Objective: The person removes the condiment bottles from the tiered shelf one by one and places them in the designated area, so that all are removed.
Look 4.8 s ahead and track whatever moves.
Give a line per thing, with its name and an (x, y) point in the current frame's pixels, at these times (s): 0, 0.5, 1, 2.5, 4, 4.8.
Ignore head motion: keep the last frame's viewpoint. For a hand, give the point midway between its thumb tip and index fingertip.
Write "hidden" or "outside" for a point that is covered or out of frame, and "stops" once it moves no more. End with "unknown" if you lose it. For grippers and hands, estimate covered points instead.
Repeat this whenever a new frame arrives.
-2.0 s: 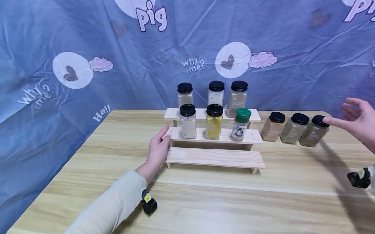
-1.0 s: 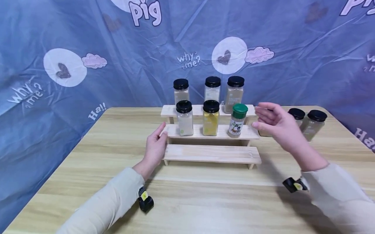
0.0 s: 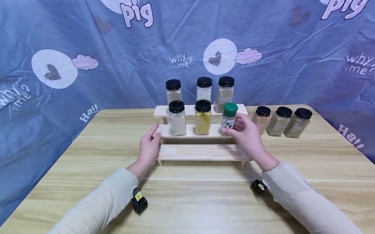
small spice shaker with green cap: (229, 120) (229, 119) (233, 116) (269, 126) (265, 134) (263, 136)
right hand: (230, 122) (231, 121) (234, 119) (271, 127) (267, 136) (278, 126)

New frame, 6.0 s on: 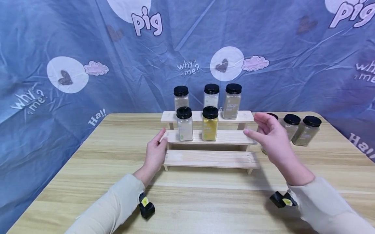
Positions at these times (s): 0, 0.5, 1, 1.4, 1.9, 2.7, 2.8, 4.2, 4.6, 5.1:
black-lidded jar of yellow powder: (210, 124) (210, 124) (210, 124) (210, 124) (210, 124) (210, 123) (210, 123) (220, 120) (230, 118) (242, 117)
right hand: (255, 122) (235, 125) (222, 129) (219, 126) (213, 127) (212, 126) (212, 126) (222, 123) (231, 121) (242, 121)

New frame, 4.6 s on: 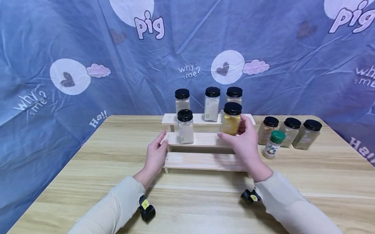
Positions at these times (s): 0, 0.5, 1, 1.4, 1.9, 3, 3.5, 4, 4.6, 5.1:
black-lidded jar of yellow powder: (230, 120) (243, 120) (255, 121) (264, 121) (278, 123) (310, 134) (308, 139) (302, 143) (296, 145) (295, 146)
right hand: (232, 124) (243, 123) (254, 126) (264, 126) (278, 129) (306, 141) (306, 147) (303, 150) (299, 153) (299, 151)

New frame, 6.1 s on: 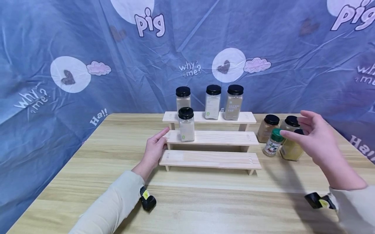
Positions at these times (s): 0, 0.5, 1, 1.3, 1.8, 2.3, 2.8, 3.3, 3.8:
right hand: (298, 120) (269, 120) (237, 124) (224, 126) (202, 128) (194, 126) (188, 127) stops

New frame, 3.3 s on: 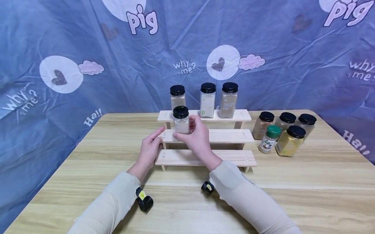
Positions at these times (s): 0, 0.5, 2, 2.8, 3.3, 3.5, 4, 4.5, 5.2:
black-lidded jar of white powder: (182, 122) (183, 122) (210, 121) (232, 125) (247, 129) (253, 130) (271, 134) (291, 141) (325, 150)
right hand: (183, 127) (184, 126) (212, 127) (234, 129) (250, 133) (256, 134) (276, 139) (294, 146) (324, 152)

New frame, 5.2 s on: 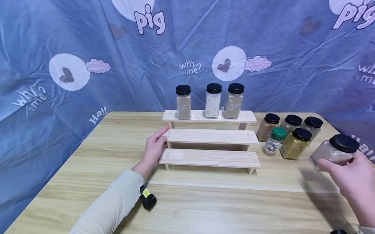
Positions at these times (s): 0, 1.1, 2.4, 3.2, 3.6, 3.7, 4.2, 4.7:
black-lidded jar of white powder: (333, 153) (323, 146) (319, 145) (322, 149) stops
right hand: (331, 156) (322, 153) (321, 150) (332, 128) (310, 110) (301, 108) (267, 103) (247, 100)

